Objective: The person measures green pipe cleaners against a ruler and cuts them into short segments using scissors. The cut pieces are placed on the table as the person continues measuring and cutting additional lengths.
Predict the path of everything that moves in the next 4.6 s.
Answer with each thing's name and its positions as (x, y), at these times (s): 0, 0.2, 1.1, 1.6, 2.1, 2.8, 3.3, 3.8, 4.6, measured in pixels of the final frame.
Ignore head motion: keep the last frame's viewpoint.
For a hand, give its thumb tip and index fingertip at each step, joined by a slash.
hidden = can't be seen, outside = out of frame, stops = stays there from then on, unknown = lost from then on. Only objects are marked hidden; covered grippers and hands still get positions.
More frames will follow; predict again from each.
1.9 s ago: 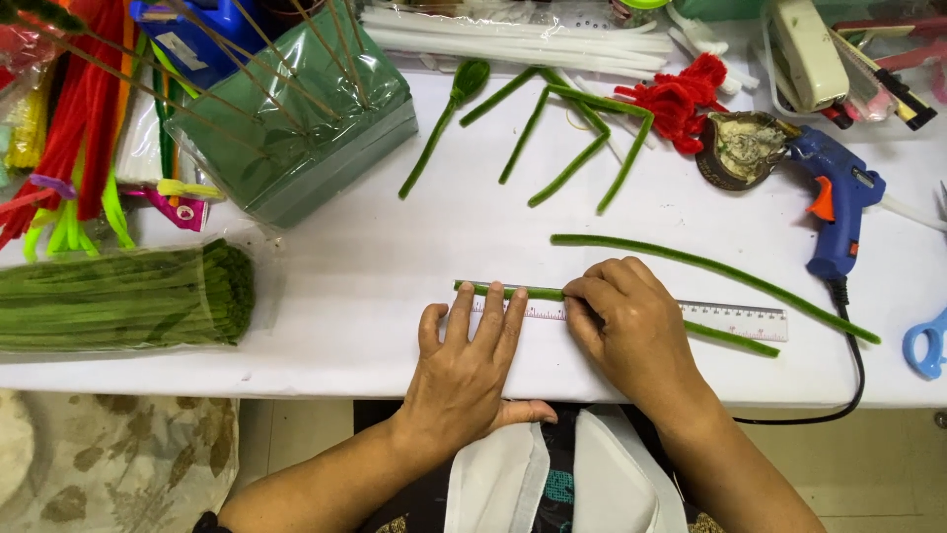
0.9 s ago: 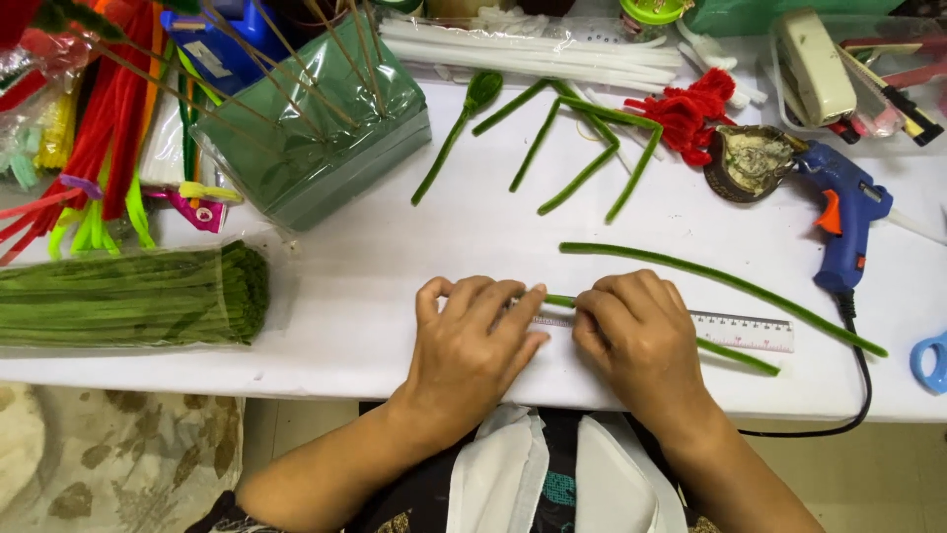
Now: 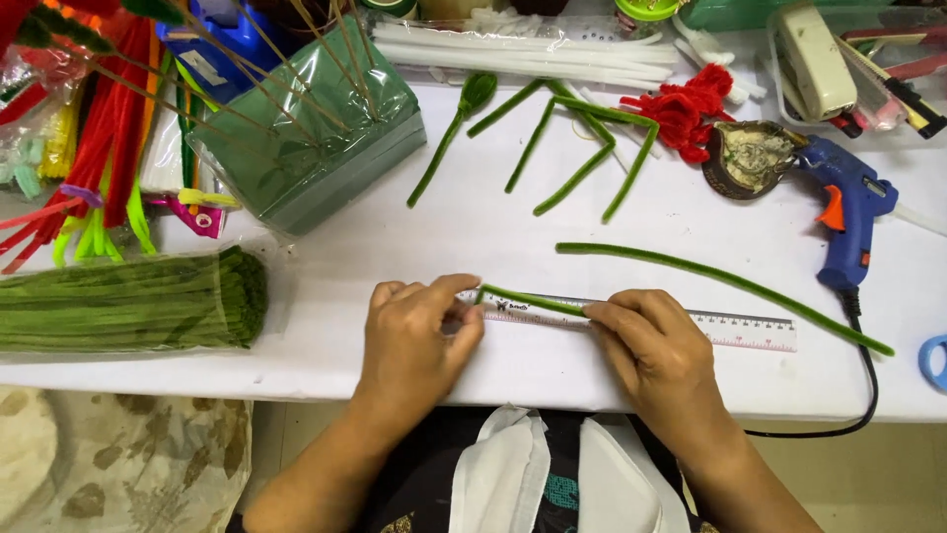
green pipe cleaner: (536, 301) (519, 297) (522, 298) (519, 295) (518, 295) (550, 281) (523, 197) (574, 93) (549, 103)
green pipe cleaner: (731, 277) (731, 277) (731, 277) (731, 277) (731, 277) (731, 277) (725, 281) (721, 281) (613, 313)
left hand: (475, 309)/(477, 285) (462, 315)/(457, 297) (459, 312)/(461, 304) (459, 311)/(462, 306) (460, 311)/(461, 304) (555, 283)/(562, 276) (519, 207)/(522, 201) (565, 111)/(587, 65) (555, 400)/(530, 311)
right hand: (603, 321)/(593, 306) (582, 311)/(568, 308) (587, 303)/(579, 299) (576, 302)/(571, 302) (577, 297)/(573, 302) (589, 261)/(581, 269) (654, 249)/(643, 234) (685, 269)/(688, 267) (581, 302)/(584, 304)

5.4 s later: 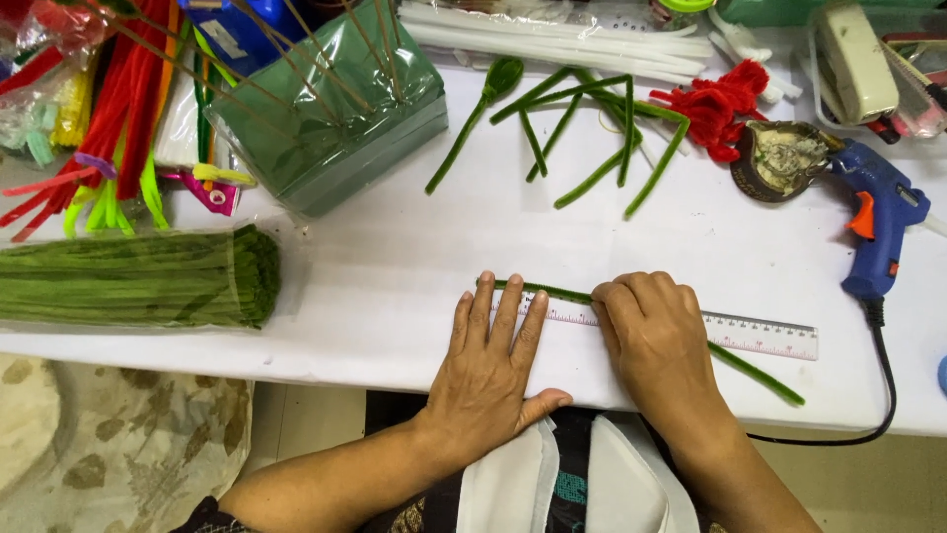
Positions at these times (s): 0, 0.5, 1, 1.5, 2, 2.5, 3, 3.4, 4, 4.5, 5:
green pipe cleaner: (629, 311) (630, 307) (627, 308) (625, 307) (621, 313) (550, 287) (527, 291) stops
left hand: (575, 400)/(544, 295) (579, 421)/(537, 286) (578, 419)/(536, 288) (581, 424)/(540, 287) (581, 322)/(585, 312) (497, 293)/(504, 270) (472, 302)/(472, 286) (474, 299)/(478, 289) (476, 298)/(480, 292) (473, 299)/(477, 294) (484, 294)/(479, 281)

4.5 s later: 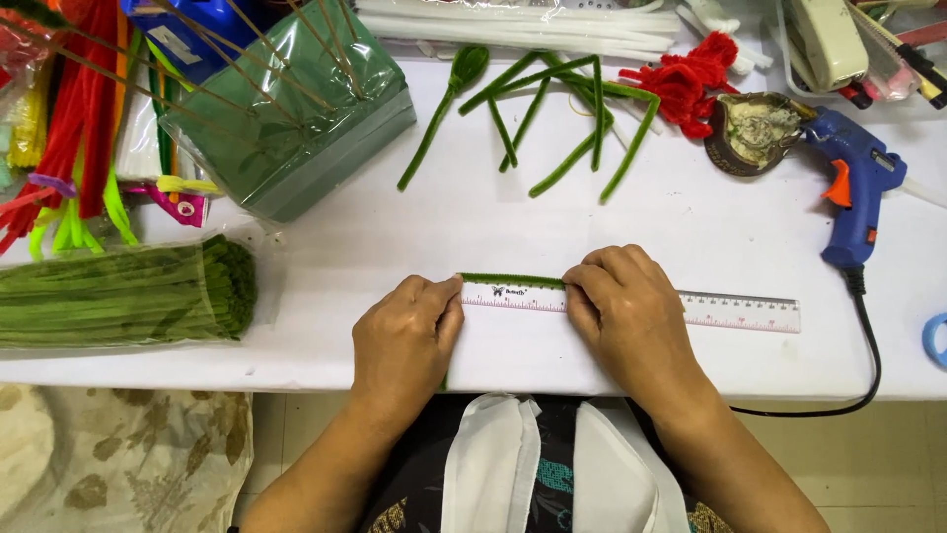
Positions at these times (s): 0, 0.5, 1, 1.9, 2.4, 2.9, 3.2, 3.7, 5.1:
clear plastic ruler: (630, 303) (630, 303) (630, 303) (688, 328) outside outside outside stops
blue-handled scissors: (937, 336) (937, 336) (937, 336) (937, 336) (937, 336) (937, 336) outside hidden (571, 342)
green pipe cleaner: (515, 280) (512, 278) (555, 288) (383, 268) (384, 285) (387, 297) (380, 295) (425, 250) (494, 347)
left hand: (450, 296)/(454, 289) (459, 289)/(454, 277) (557, 294)/(559, 289) (380, 231)/(383, 219) (380, 244)/(377, 228) (396, 258)/(393, 237) (397, 257)/(400, 227) (465, 213)/(466, 186) (545, 309)/(545, 301)
right hand: (576, 281)/(568, 280) (574, 282)/(569, 284) (589, 272)/(575, 276) (688, 339)/(694, 322) outside outside (946, 315)/outside outside (564, 438)/(579, 411)

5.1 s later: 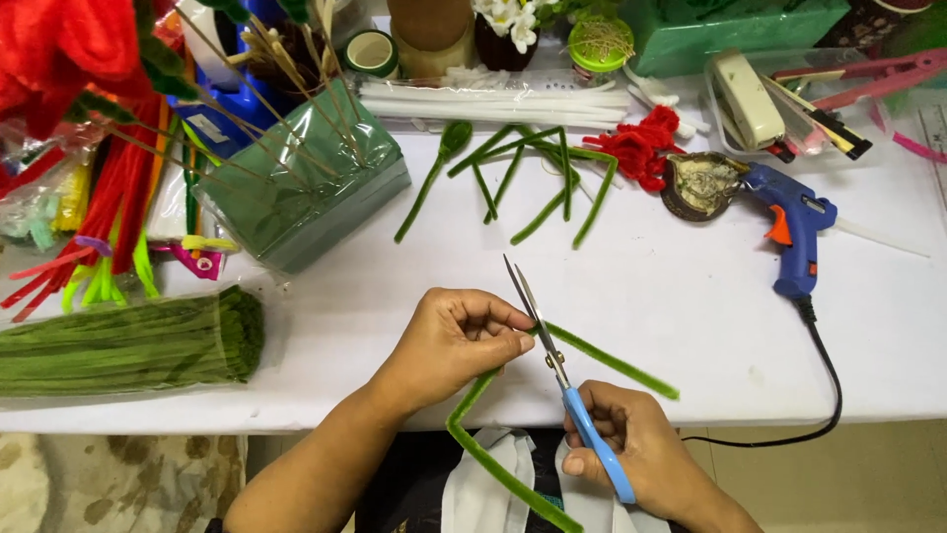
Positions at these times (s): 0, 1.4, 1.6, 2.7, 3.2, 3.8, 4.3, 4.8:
blue-handled scissors: (559, 370) (547, 399) (542, 399) (569, 370) (575, 378) (607, 381) (634, 380) (585, 372)
green pipe cleaner: (488, 376) (394, 261) (432, 283) (491, 324) (494, 310) (541, 306) (546, 298) (619, 300)
left hand: (532, 339)/(532, 333) (358, 247)/(334, 261) (405, 266)/(381, 278) (543, 324)/(532, 321) (545, 330)/(533, 323) (586, 329)/(571, 322) (577, 327)/(565, 305) (476, 156)/(471, 157)
right hand: (557, 462)/(572, 439) (561, 500)/(550, 465) (548, 488)/(546, 459) (561, 457)/(574, 447) (583, 473)/(568, 454) (593, 460)/(596, 454) (656, 456)/(603, 450) (624, 418)/(567, 451)

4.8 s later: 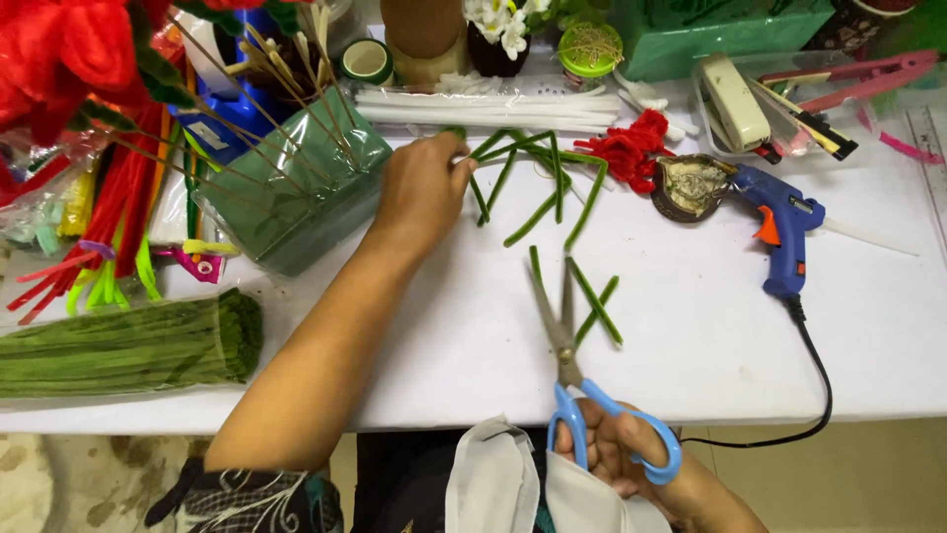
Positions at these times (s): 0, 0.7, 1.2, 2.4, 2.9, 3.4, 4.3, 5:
blue-handled scissors: (568, 367) (591, 357) (564, 362) (575, 364) (590, 377) (546, 374) (558, 375) (567, 372)
green pipe cleaner: (515, 147) (504, 160) (500, 324) (509, 340) (404, 256) (518, 317) (526, 315) (517, 305)
left hand: (469, 160)/(464, 160) (506, 161)/(514, 150) (492, 313)/(529, 300) (488, 322)/(549, 318) (413, 247)/(399, 248) (515, 328)/(511, 315) (529, 310)/(529, 305) (517, 303)/(517, 284)
right hand: (615, 415)/(560, 449) (628, 420)/(573, 438) (604, 445)/(555, 449) (578, 435)/(600, 452) (614, 476)/(569, 443) (561, 467)/(554, 454) (589, 428)/(586, 463) (600, 423)/(588, 456)

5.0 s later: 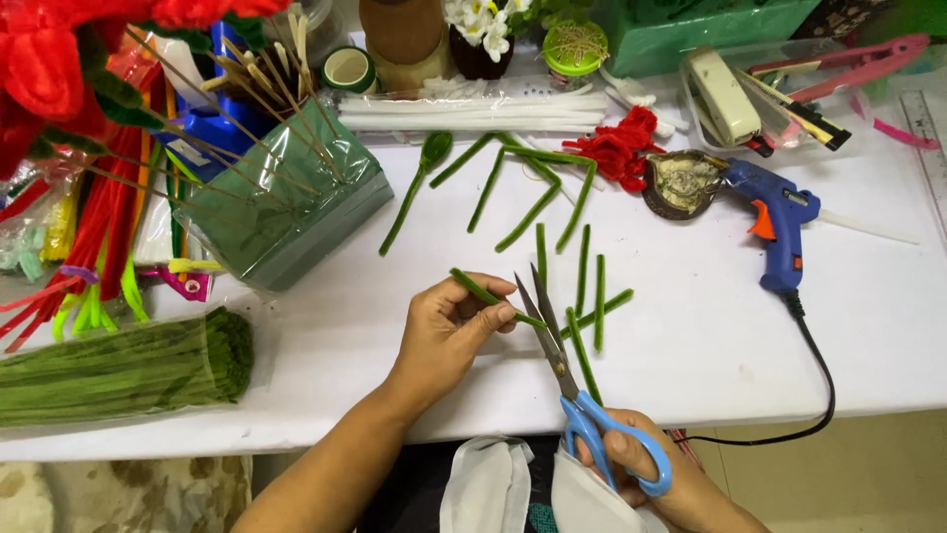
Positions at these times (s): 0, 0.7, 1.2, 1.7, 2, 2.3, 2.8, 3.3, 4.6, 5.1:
blue-handled scissors: (565, 378) (578, 378) (584, 383) (601, 373) (574, 374) (554, 384) (603, 399) (627, 395) (588, 382) (591, 357)
green pipe cleaner: (511, 312) (531, 322) (548, 337) (536, 309) (532, 363) stops
green pipe cleaner: (549, 155) (549, 155) (549, 155) (549, 155) (549, 155) (549, 155) (556, 165) (527, 189) (536, 342) (472, 292)
left hand: (510, 310)/(510, 291) (548, 342)/(533, 306) (548, 334)/(549, 332) (536, 310)/(537, 295) (496, 241)/(499, 206) (511, 160)/(489, 152) (548, 164)/(555, 174) (512, 203)/(510, 183) (520, 352)/(564, 333) (490, 290)/(505, 253)
right hand: (600, 430)/(590, 463) (592, 450)/(590, 467) (622, 467)/(579, 464) (626, 442)/(587, 453) (613, 429)/(574, 459) (608, 410)/(582, 465) (650, 432)/(623, 479) (669, 461)/(631, 477) (620, 479)/(604, 470) (632, 421)/(571, 429)

